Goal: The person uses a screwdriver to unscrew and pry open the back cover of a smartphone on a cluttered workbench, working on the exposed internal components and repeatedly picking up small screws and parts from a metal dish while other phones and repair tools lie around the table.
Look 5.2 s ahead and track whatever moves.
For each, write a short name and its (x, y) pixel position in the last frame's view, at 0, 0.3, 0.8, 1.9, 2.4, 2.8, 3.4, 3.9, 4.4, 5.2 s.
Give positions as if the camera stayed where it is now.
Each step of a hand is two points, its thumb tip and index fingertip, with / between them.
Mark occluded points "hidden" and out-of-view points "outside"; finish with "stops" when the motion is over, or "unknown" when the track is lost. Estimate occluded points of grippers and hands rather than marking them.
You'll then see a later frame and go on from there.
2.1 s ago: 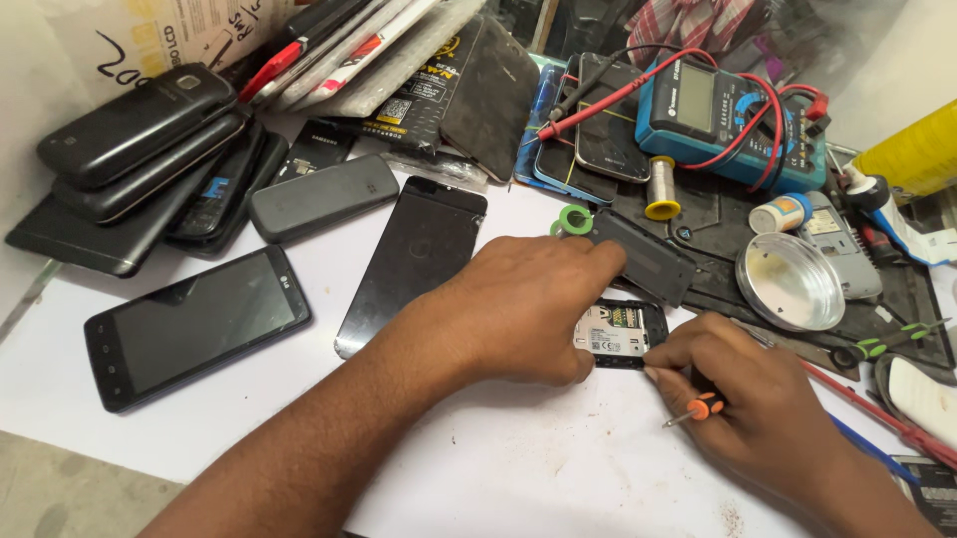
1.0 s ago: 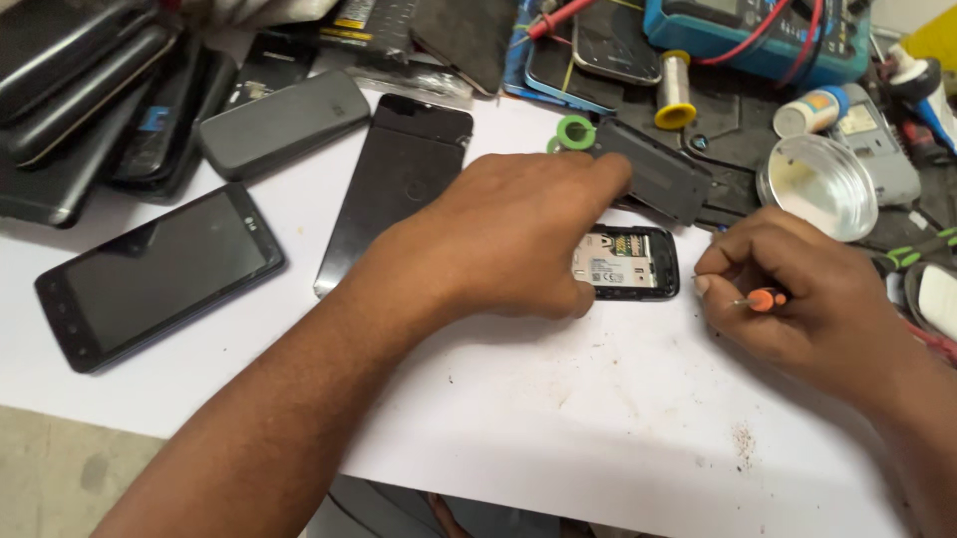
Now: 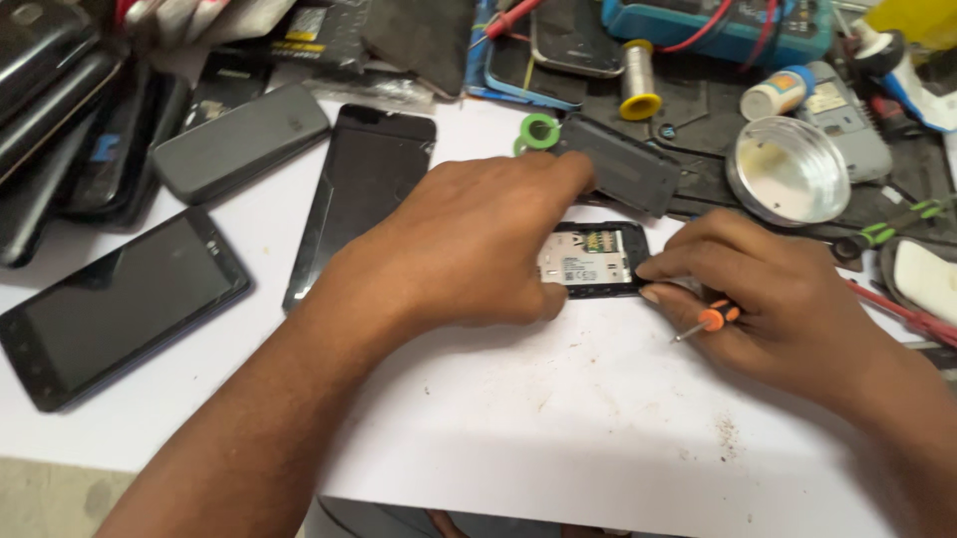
small black phone with open back: (586, 259) (583, 258) (612, 263) (596, 257) stops
orange and black screwdriver: (721, 314) (754, 278) (798, 175) (773, 274) (771, 272) (768, 274) (773, 266) (773, 269) (770, 277) (772, 278)
left hand: (544, 287)/(562, 204) (538, 292)/(564, 191) (599, 308)/(618, 207) (597, 295)/(595, 214) (591, 296)/(592, 215) (596, 298)/(594, 215) stops
right hand: (655, 303)/(653, 274) (688, 252)/(693, 240) (793, 203)/(822, 142) (703, 295)/(671, 277) (698, 290)/(669, 273) (696, 295)/(666, 277) (703, 285)/(674, 266) (698, 287)/(668, 269) stops

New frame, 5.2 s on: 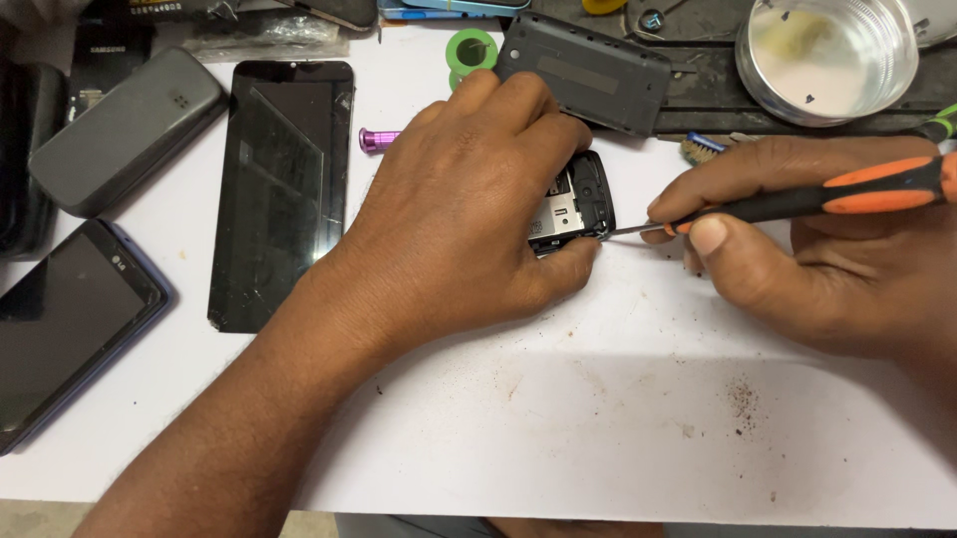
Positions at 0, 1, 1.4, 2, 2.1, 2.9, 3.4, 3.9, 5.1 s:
orange and black screwdriver: (800, 200) (794, 201) (787, 202) (763, 163) (762, 167) (741, 141) (699, 180) (675, 206) (633, 232)
left hand: (580, 256)/(562, 152) (578, 255)/(563, 151) (579, 256)/(564, 151) (574, 249)/(564, 156) (576, 250)/(568, 157) (654, 255)/(638, 231) (541, 223)/(566, 146) (535, 255)/(532, 185) (525, 244)/(519, 189)
right hand: (693, 229)/(667, 209) (688, 235)/(666, 212) (687, 235)/(663, 211) (640, 226)/(657, 203) (630, 229)/(672, 216) (718, 195)/(763, 154) (704, 137)/(820, 144) (713, 177)/(806, 154) (701, 232)/(740, 179)

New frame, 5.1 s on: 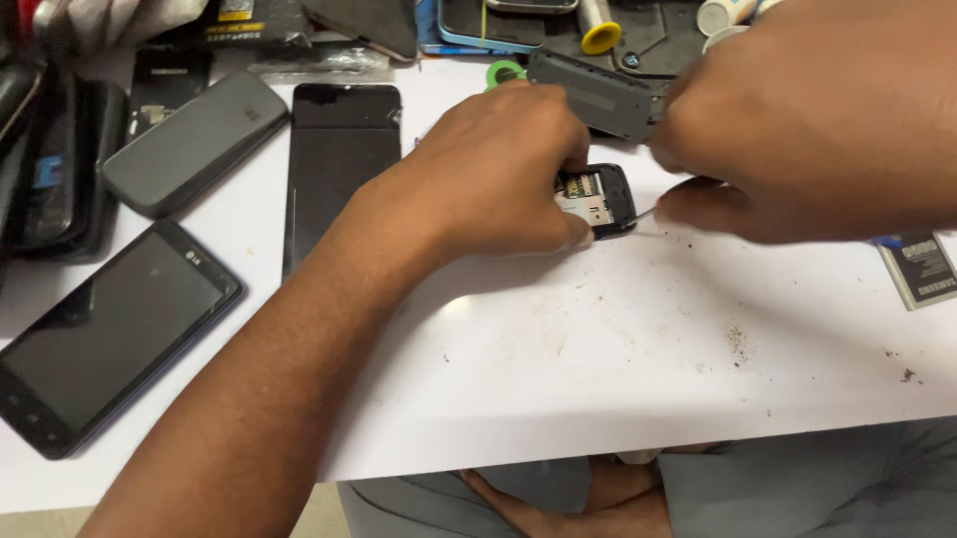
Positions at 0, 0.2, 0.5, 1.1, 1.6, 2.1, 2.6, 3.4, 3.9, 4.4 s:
orange and black screwdriver: (648, 214) (668, 200) (668, 198) (665, 203) (672, 200) (652, 211) (659, 206) (697, 174) (842, 42) (761, 68)
left hand: (564, 228)/(555, 184) (566, 234)/(557, 179) (567, 239)/(560, 176) (566, 243)/(558, 177) (564, 247)/(554, 176) (553, 235)/(552, 175) (560, 232)/(550, 179) (568, 235)/(566, 175) (578, 242)/(578, 183) (587, 241)/(591, 161)
right hand: (703, 206)/(726, 166) (696, 209)/(715, 169) (695, 216)/(739, 173) (699, 207)/(736, 173) (702, 202)/(724, 180) (715, 202)/(757, 187) (731, 195)/(747, 183) (742, 159)/(758, 150) (808, 76)/(794, 45) (749, 95)/(713, 49)

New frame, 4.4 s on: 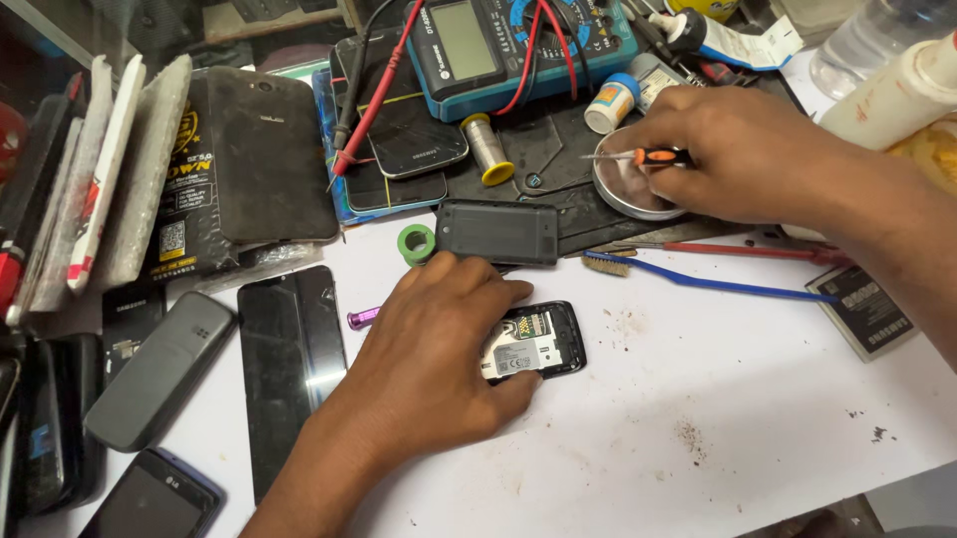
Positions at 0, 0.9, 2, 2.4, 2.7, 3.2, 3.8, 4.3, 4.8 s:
orange and black screwdriver: (661, 155) (647, 147) (658, 143) (660, 144) (658, 149) (651, 156) (658, 138) (669, 143) (688, 127)
right hand: (657, 181)/(614, 145) (640, 175)/(626, 148) (653, 166)/(628, 141) (654, 168)/(636, 141) (653, 176)/(625, 141) (648, 176)/(620, 143) (635, 168)/(641, 147) (662, 184)/(672, 174) (673, 179)/(659, 166)

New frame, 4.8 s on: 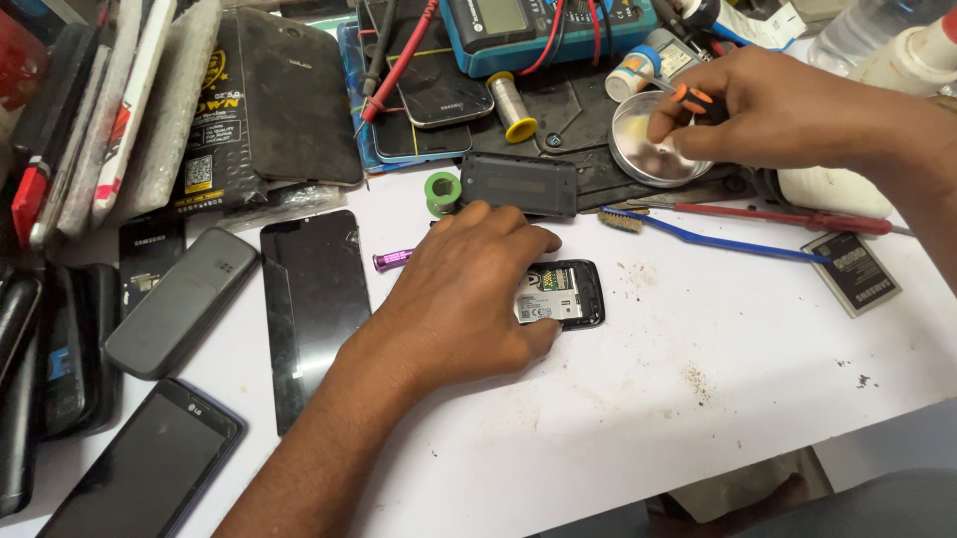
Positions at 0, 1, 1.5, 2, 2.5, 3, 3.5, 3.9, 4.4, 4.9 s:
small black phone with open back: (552, 294) (542, 298) (547, 298) (546, 295) (552, 297) (563, 298) (557, 304) (576, 291) (572, 283) (567, 284)
orange and black screwdriver: (695, 99) (717, 84) (704, 61) (692, 112) (675, 121) (739, 145) (696, 223) (705, 223) (722, 234) (705, 309)
left hand: (535, 330)/(541, 253) (538, 332)/(539, 255) (541, 332)/(553, 221) (543, 333)/(552, 225) (549, 329)/(559, 230) (545, 329)/(575, 242) (522, 253)/(507, 228) (557, 285)/(535, 251) (550, 277)/(525, 244) (520, 323)/(525, 274)
right hand: (679, 147)/(665, 137) (706, 118)/(684, 93) (679, 95)/(668, 78) (683, 145)/(665, 130) (675, 138)/(667, 122) (680, 144)/(713, 160) (633, 222)/(648, 219) (638, 220)/(667, 227) (644, 239)/(662, 250) (630, 329)/(601, 317)

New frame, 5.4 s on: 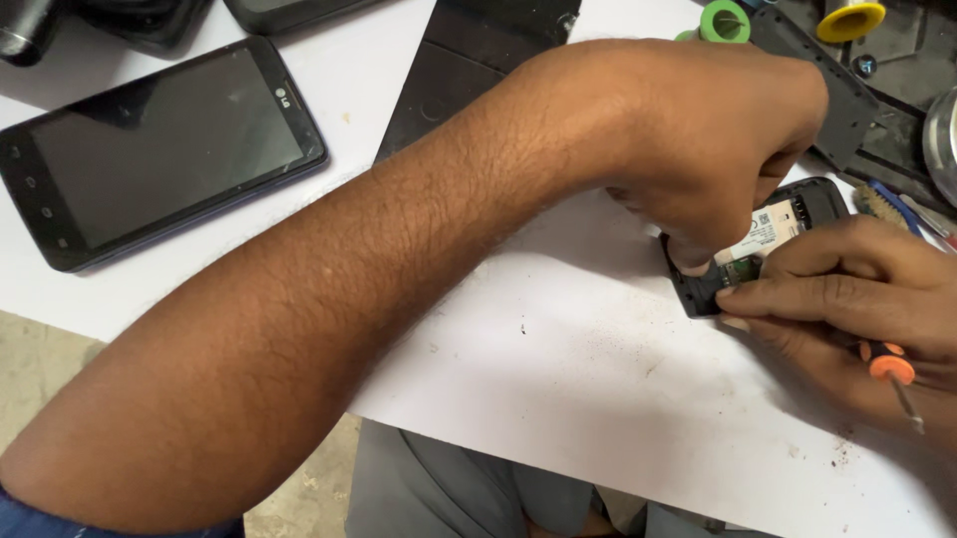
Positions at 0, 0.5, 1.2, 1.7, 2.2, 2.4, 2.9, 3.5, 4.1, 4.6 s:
small black phone with open back: (752, 242) (758, 242) (769, 247) stops
orange and black screwdriver: (887, 360) (876, 363) outside outside (935, 270) (910, 275) (895, 277) (901, 282) (891, 284) (890, 305)
left hand: (677, 240)/(698, 208) (676, 222)/(689, 208) (663, 254)/(707, 209) (671, 274)/(720, 205) (671, 276)/(724, 209) (669, 276)/(723, 209) (672, 278)/(724, 211) (664, 278)/(721, 212) stops
right hand: (741, 325)/(728, 298) (731, 333)/(721, 295) outside/(931, 207) outside (846, 297)/(787, 264) (803, 301)/(765, 274) (794, 308)/(759, 282) (792, 312)/(759, 280) (783, 316)/(752, 292) (780, 328)/(748, 303)

